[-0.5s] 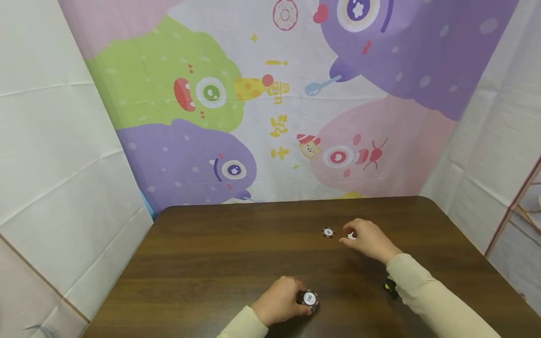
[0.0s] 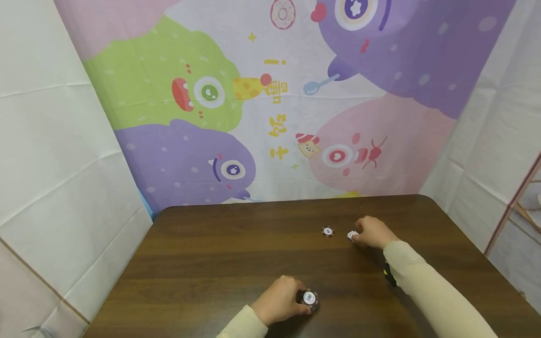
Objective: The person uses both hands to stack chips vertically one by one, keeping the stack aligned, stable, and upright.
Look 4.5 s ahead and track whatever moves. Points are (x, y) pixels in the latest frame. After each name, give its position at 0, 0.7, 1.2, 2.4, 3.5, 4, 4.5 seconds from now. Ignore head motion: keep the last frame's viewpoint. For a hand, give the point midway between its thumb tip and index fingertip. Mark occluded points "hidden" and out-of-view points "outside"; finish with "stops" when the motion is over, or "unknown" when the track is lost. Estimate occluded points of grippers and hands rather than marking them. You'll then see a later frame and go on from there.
white poker chip: (353, 235) (352, 236) (352, 235) (323, 262) (311, 293) (311, 296) (310, 297)
right hand: (347, 230) (350, 236) (349, 236) (319, 258) (308, 288) stops

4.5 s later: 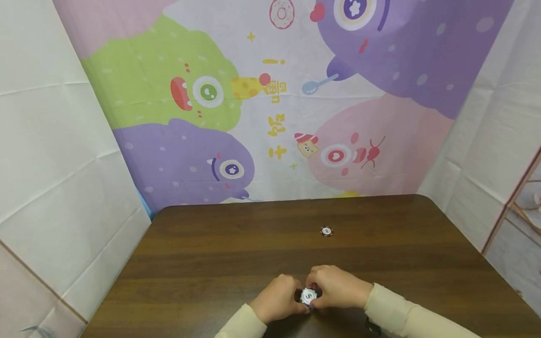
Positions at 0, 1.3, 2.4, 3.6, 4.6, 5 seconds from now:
dark-rimmed poker chip: (326, 231) (326, 231) (325, 231) (324, 232) (309, 257) (308, 282)
right hand: (305, 291) (321, 233) (321, 230) (320, 232) (305, 255) (304, 277)

